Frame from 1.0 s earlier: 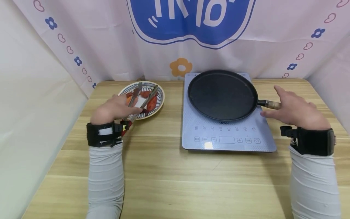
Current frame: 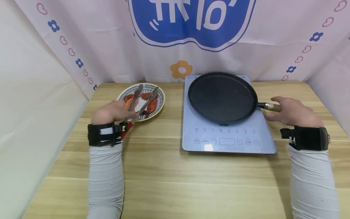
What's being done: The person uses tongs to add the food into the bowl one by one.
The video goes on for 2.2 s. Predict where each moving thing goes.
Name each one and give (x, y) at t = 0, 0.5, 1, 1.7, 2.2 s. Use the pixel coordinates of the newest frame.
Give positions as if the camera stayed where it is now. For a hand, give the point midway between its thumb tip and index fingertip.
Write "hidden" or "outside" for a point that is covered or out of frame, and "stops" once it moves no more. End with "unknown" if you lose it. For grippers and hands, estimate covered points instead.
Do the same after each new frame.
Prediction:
metal tongs with red handles: (135, 115) (135, 115) (134, 114) (129, 111) (122, 110)
left hand: (129, 118) (129, 121) (130, 121) (122, 117) (117, 113)

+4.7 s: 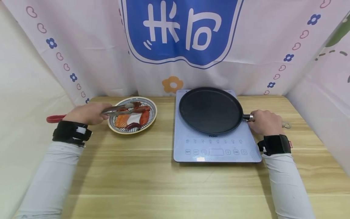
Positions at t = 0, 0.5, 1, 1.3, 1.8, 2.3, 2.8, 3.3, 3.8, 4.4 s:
metal tongs with red handles: (103, 113) (107, 113) (111, 113) (111, 115) (111, 116) (112, 117) (111, 118) (111, 120) stops
left hand: (107, 114) (106, 117) (108, 118) (110, 118) (110, 116) (110, 119) (109, 121) (110, 123) stops

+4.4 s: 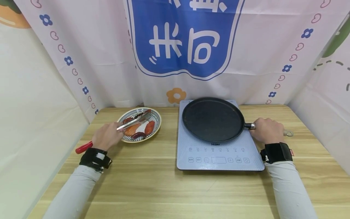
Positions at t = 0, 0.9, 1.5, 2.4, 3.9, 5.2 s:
reddish-brown chicken wing: (147, 113) (145, 111) (148, 110) (149, 110) (153, 109) (157, 109)
left hand: (117, 132) (117, 130) (118, 129) (119, 128) (122, 128) (125, 128)

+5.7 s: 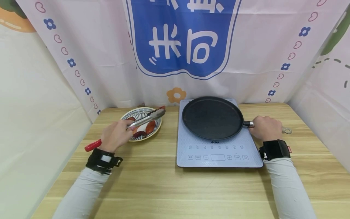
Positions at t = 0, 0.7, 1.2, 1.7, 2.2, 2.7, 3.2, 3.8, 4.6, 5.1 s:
metal tongs with red handles: (129, 128) (135, 127) (139, 127) (141, 126) (143, 126) (146, 125) (149, 125) (153, 125) (157, 124) (159, 124)
reddish-brown chicken wing: (161, 109) (167, 110) (172, 109) (175, 109) (177, 109) (180, 109) (183, 110) (186, 110) (191, 109) (193, 110)
left hand: (130, 128) (135, 129) (139, 128) (141, 129) (142, 131) (146, 129) (149, 128) (154, 127) (159, 127) (160, 126)

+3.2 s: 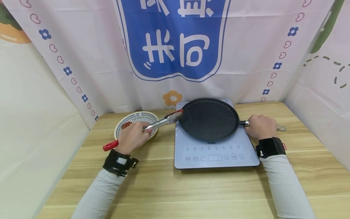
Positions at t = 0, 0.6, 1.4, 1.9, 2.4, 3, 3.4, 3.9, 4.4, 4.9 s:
metal tongs with red handles: (146, 128) (149, 128) (154, 127) (155, 127) (158, 127) (160, 125) stops
reddish-brown chicken wing: (178, 112) (182, 112) (186, 111) (188, 111) (190, 113) (190, 114) stops
left hand: (146, 132) (150, 130) (155, 130) (156, 129) (159, 128) stops

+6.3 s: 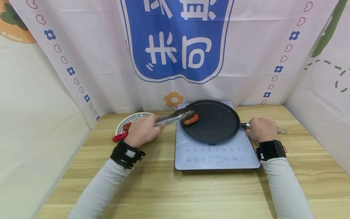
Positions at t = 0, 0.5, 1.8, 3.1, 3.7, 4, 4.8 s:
metal tongs with red handles: (156, 123) (152, 124) (143, 129) (134, 132) (131, 133) (129, 134) (123, 137)
left hand: (158, 125) (154, 127) (145, 132) (138, 133) (134, 134) (134, 133) (127, 135)

